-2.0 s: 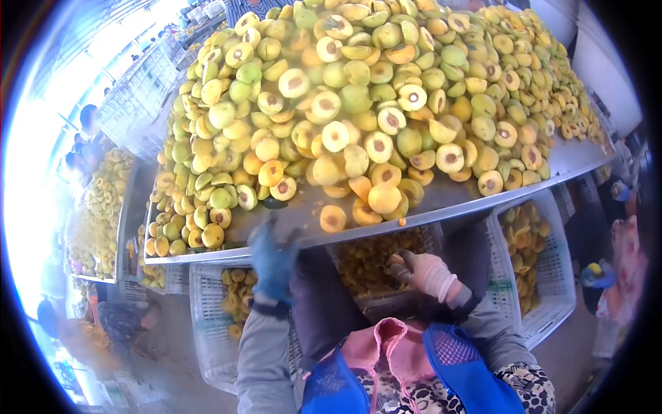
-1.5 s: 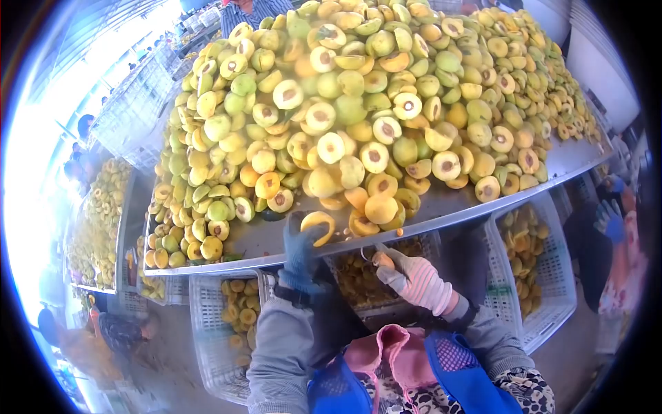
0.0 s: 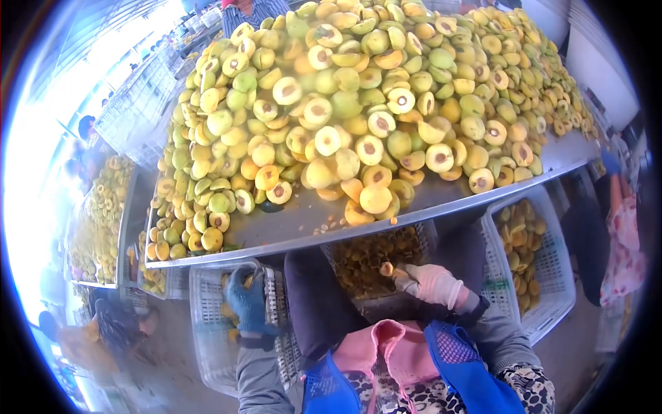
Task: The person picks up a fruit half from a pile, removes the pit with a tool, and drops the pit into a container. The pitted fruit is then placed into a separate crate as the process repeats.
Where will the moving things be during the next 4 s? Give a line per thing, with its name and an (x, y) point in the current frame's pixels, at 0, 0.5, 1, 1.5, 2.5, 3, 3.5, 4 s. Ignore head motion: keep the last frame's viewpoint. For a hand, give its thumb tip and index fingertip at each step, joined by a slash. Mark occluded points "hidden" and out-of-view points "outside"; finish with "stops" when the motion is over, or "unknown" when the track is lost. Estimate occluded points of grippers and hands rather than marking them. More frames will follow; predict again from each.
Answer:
wooden-handled pitting tool: (392, 271) (407, 265) (391, 252) (393, 253) (372, 292) (400, 269) (392, 240) (379, 250)
yellow peach half: (375, 198) (373, 194) (362, 240) (371, 247) (380, 279) hidden hidden hidden
yellow peach half: (358, 213) (358, 213) (358, 213) (358, 213) (358, 213) (358, 213) (334, 216) (362, 236)
left hand: (249, 259)/(254, 255) (384, 200)/(363, 182) (366, 234)/(358, 216) (386, 243)/(367, 221) (376, 252)/(394, 255) (334, 231)/(316, 225) (332, 211)/(336, 199) (360, 231)/(354, 214)
right hand: (399, 284)/(403, 278) (406, 272)/(407, 256) (387, 267)/(391, 239) (389, 265)/(393, 248) (383, 296)/(368, 301) (399, 276)/(406, 266) (392, 256)/(393, 235) (377, 265)/(381, 245)

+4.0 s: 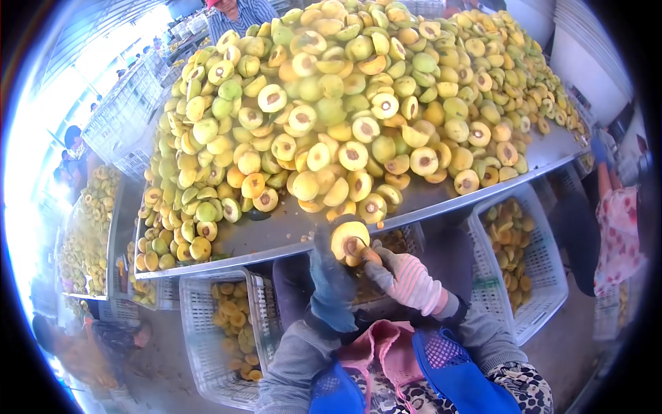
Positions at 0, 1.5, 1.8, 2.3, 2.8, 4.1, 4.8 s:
wooden-handled pitting tool: (367, 254) (405, 247) (379, 242) (374, 255) (369, 278) (379, 239) (380, 255)
yellow peach half: (342, 210) (342, 210) (355, 222) (361, 246) (384, 257) hidden hidden
yellow peach half: hidden hidden hidden (352, 211) (352, 211) (352, 225) (362, 245)
left hand: (347, 235)/(340, 219) (354, 215)/(339, 203) (347, 219)/(343, 204) (366, 237)/(353, 224) (367, 229)/(384, 238) (355, 221)/(348, 202) (368, 240)/(343, 219)
right hand: (366, 269)/(368, 249) (403, 255)/(402, 243) (380, 257)/(381, 231) (372, 266)/(373, 241) (376, 286)/(365, 289) (377, 253)/(380, 228) (378, 268)/(378, 252)

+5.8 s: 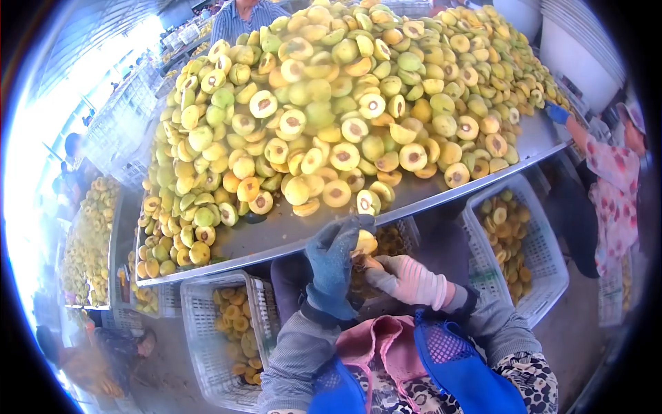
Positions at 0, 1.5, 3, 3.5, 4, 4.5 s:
wooden-handled pitting tool: (369, 263) (367, 239) (345, 282) (380, 260) (381, 260) (383, 242)
yellow peach half: (336, 194) (322, 221) (353, 270) hidden hidden hidden
yellow peach half: (353, 180) (353, 180) (353, 180) (353, 180) (344, 192) (337, 202)
left hand: (354, 229)/(364, 221) (327, 228)/(323, 211) (337, 246)/(362, 248) (291, 230)/(277, 216) (347, 209)/(341, 194) (340, 210)/(332, 198)
right hand: (367, 275)/(366, 281) (369, 254)/(369, 228) (354, 286)/(339, 293) (378, 266)/(384, 259) (379, 270)/(382, 260) (382, 255)/(381, 231)

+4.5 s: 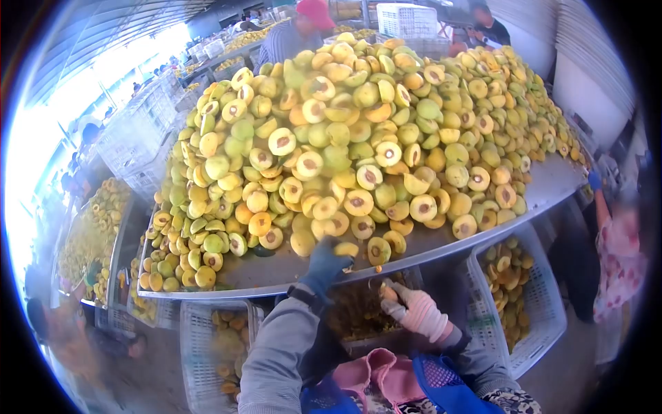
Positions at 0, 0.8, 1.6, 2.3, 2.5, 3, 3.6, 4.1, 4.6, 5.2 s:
wooden-handled pitting tool: (387, 292) (369, 295) (375, 312) (388, 319) (437, 240) (377, 98) (355, 100) (348, 142) (333, 205) (357, 218)
yellow peach half: (346, 249) (356, 286) (368, 300) (244, 322) hidden hidden hidden hidden hidden hidden
heap of peach halves: (334, 142) (334, 142) (334, 142) (334, 142) (334, 142) (341, 124) (339, 143) (336, 192) (323, 228) (313, 231)
left hand: (348, 255)/(342, 242) (359, 287)/(343, 269) (368, 296)/(361, 280) (242, 315)/(232, 303) (264, 282)/(248, 262) (336, 117)/(316, 81) (339, 117)/(323, 101) (322, 181)/(314, 153) (316, 256)/(304, 232) (245, 246)/(234, 244)
right hand: (385, 304)/(386, 281) (366, 306)/(365, 293) (370, 322)/(364, 319) (393, 327)/(393, 307) (426, 255)/(431, 229) (376, 107)/(376, 84) (354, 108)/(356, 94) (343, 154)/(347, 136) (333, 218)/(332, 196) (353, 231)/(350, 204)

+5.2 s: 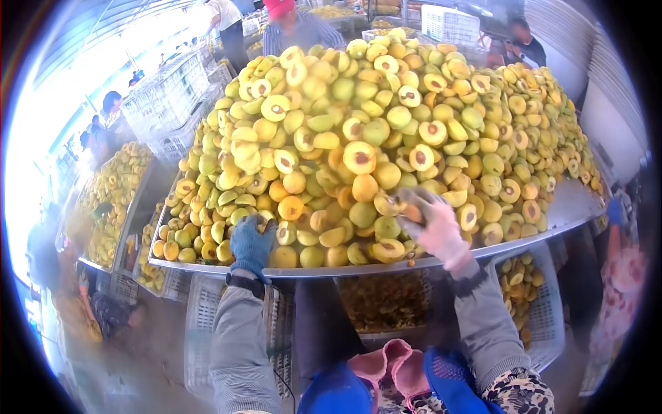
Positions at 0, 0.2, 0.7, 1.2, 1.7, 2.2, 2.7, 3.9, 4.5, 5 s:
wooden-handled pitting tool: (407, 209) (443, 244) (426, 281) (407, 293) (403, 292) (403, 307) (414, 307) (403, 290) (403, 304) (405, 308)
yellow peach half: hidden hidden (314, 218) (386, 279) (396, 283) (401, 289) (263, 297) hidden hidden hidden
yellow peach half: hidden hidden hidden hidden (306, 256) (306, 256) (306, 256) (386, 277) (396, 289) (411, 294)
left hand: (281, 224)/(268, 221) (319, 220)/(304, 209) (321, 218)/(317, 213) (395, 278)/(387, 255) (402, 278)/(397, 258) (399, 280)/(405, 269) (280, 282)/(266, 270) (388, 273)/(376, 253) (400, 284)/(391, 264) (406, 281)/(417, 273)
right hand: (401, 222)/(401, 194) (429, 258)/(435, 230) (423, 298)/(428, 273) (404, 309)/(410, 278) (403, 308)/(408, 282) (402, 316)/(390, 320) (414, 311)/(416, 303) (402, 301)/(403, 279) (402, 314)/(397, 307) (403, 317)/(393, 320)

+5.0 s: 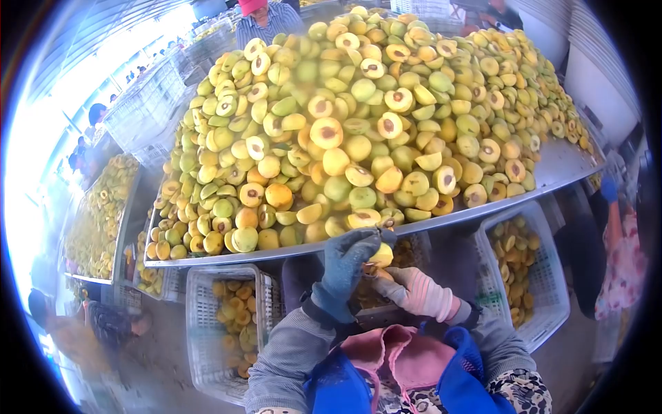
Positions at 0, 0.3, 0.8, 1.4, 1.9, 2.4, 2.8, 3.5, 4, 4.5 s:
wooden-handled pitting tool: (381, 274) (382, 282) (384, 287) (392, 262) (370, 225) (383, 259) (382, 263) (368, 289) (387, 274) (380, 269)
yellow peach half: (379, 256) (383, 267) (285, 278) hidden hidden hidden hidden hidden hidden hidden
yellow peach half: (309, 213) (309, 213) (309, 213) (311, 203) (351, 244) (353, 252) (363, 253) (361, 267) hidden hidden
left hand: (374, 245)/(386, 236) (385, 261)/(393, 250) (276, 268)/(282, 259) (315, 218)/(306, 195) (330, 235)/(355, 233) (355, 248)/(347, 223) (372, 247)/(362, 223) (349, 252)/(365, 247) (340, 234)/(321, 226) (339, 229)/(330, 212)
right hand: (379, 283)/(371, 289) (377, 289)/(367, 291) (383, 291)/(382, 291) (388, 269)/(386, 257) (368, 249)/(363, 225) (377, 276)/(384, 240) (377, 279)/(386, 251) (371, 299)/(360, 304) (386, 283)/(391, 269) (378, 280)/(378, 263)

